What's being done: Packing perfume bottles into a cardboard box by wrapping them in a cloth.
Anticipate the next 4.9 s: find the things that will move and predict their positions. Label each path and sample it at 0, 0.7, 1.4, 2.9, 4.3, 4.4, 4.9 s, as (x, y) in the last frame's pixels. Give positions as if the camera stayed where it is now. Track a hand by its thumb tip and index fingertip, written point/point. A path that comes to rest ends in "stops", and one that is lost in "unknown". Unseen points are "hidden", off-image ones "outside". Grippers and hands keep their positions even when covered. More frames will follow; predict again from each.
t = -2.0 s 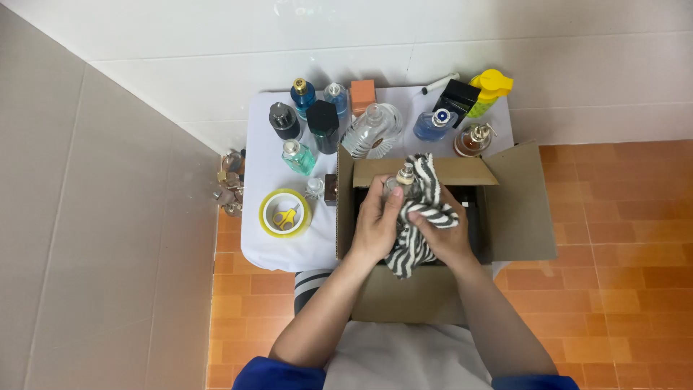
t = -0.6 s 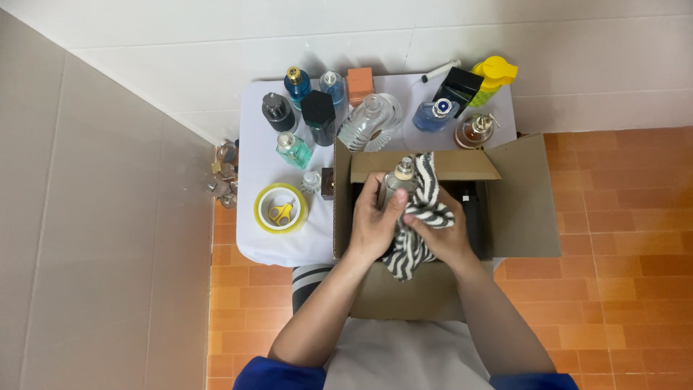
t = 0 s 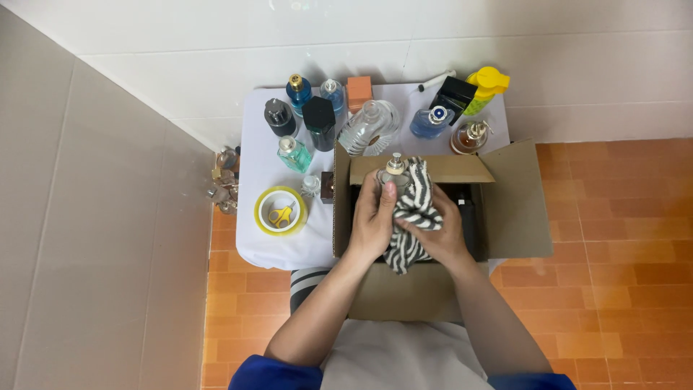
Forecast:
clear glass perfume bottle: (394, 186) (387, 194) (398, 191) (392, 190) (401, 203) (403, 203) (405, 194)
left hand: (389, 181)/(397, 175) (367, 182)/(388, 174) (389, 188)/(392, 190) (407, 196)/(393, 175) (416, 205)/(397, 186) (416, 203)/(402, 186) (389, 187)/(412, 181)
right hand: (395, 219)/(404, 194) (398, 225)/(406, 200) (407, 203)/(427, 186) (407, 207)/(415, 190) (419, 201)/(411, 189) (416, 202)/(409, 190) (405, 214)/(414, 196)

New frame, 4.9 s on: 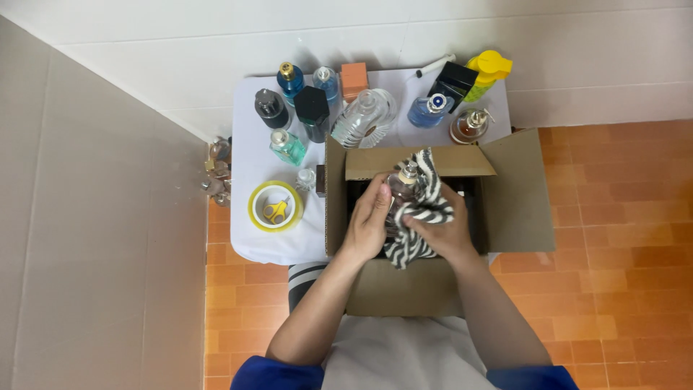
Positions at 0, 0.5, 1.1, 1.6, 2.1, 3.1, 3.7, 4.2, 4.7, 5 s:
left hand: (384, 185)/(409, 178) (392, 191)/(406, 192) (387, 190)/(402, 186) (391, 192)/(404, 185) (413, 205)/(410, 188) (385, 182)/(394, 173) (377, 182)/(403, 177) (406, 197)/(411, 188) (417, 198)/(417, 184) (412, 194)/(414, 187)
right hand: (402, 211)/(412, 191) (419, 197)/(413, 182) (408, 209)/(407, 192) (424, 192)/(414, 185) (433, 190)/(419, 181) (413, 209)/(414, 191) (430, 193)/(425, 175) (433, 191)/(421, 179) (409, 213)/(415, 189) (432, 196)/(422, 182)

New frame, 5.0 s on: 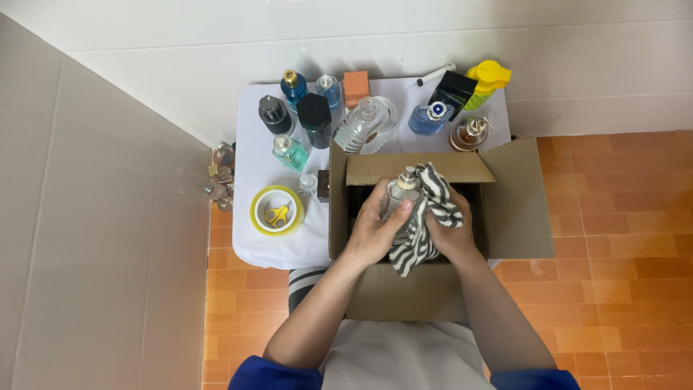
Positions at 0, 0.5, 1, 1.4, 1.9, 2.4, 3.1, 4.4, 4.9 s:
black and white striped cloth: (427, 216) (428, 216) (424, 219) (418, 220) (423, 219) (421, 223) (417, 228) (397, 222) (397, 224)
right hand: (431, 202)/(421, 188) (435, 196)/(424, 184) (408, 216)/(412, 195) (403, 224)/(407, 204) (429, 204)/(417, 194) (421, 204)/(413, 193) (416, 209)/(408, 194) (386, 222)/(400, 206) (391, 220)/(398, 207)

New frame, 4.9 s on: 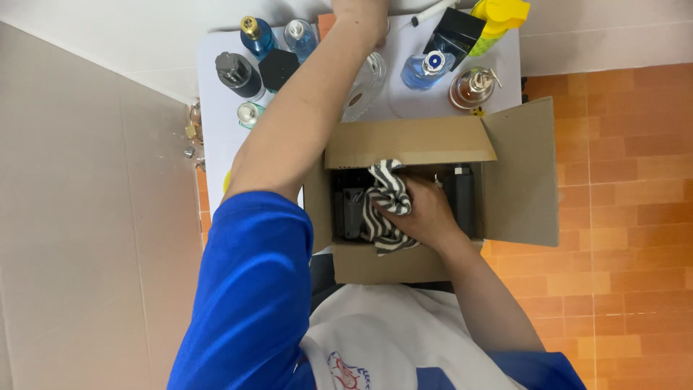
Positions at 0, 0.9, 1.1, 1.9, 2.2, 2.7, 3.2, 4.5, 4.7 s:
black and white striped cloth: (388, 206) (499, 183) (489, 182) (468, 178) (459, 176) (452, 182) (441, 173) (424, 201) (431, 199)
dark perfume bottle with round navy cap: (351, 210) (351, 210) (351, 210) (359, 197) (362, 198) (363, 196) (363, 193) (375, 189) (387, 177)
right hand: (380, 202)/(388, 186) (494, 188)/(498, 160) (502, 181)/(510, 156) (483, 180)/(488, 129) (473, 177)/(472, 118) (462, 162)/(458, 138) (458, 159)/(450, 151) (393, 203)/(398, 195) (402, 188)/(410, 168)

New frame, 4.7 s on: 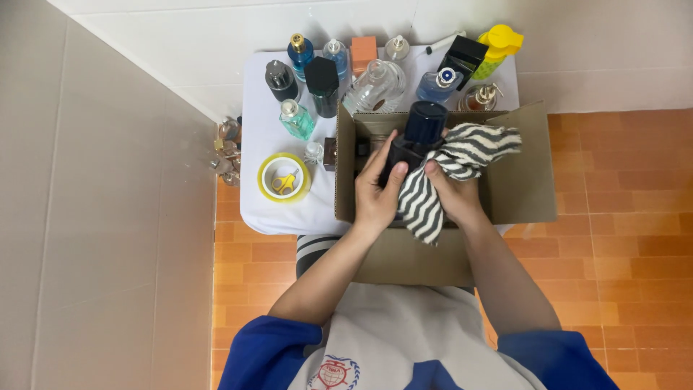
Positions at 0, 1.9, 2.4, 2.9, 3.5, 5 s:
black and white striped cloth: (449, 170) (437, 179) (439, 180) (435, 182) (410, 170) (416, 185)
dark perfume bottle with round navy cap: (413, 149) (398, 148) (399, 148) (394, 150) (376, 140) (390, 158)
left hand: (404, 164)/(395, 131) (415, 181)/(391, 138) (415, 182)/(391, 138) (410, 184)/(386, 142) (396, 170)/(367, 137) (381, 166)/(384, 136)

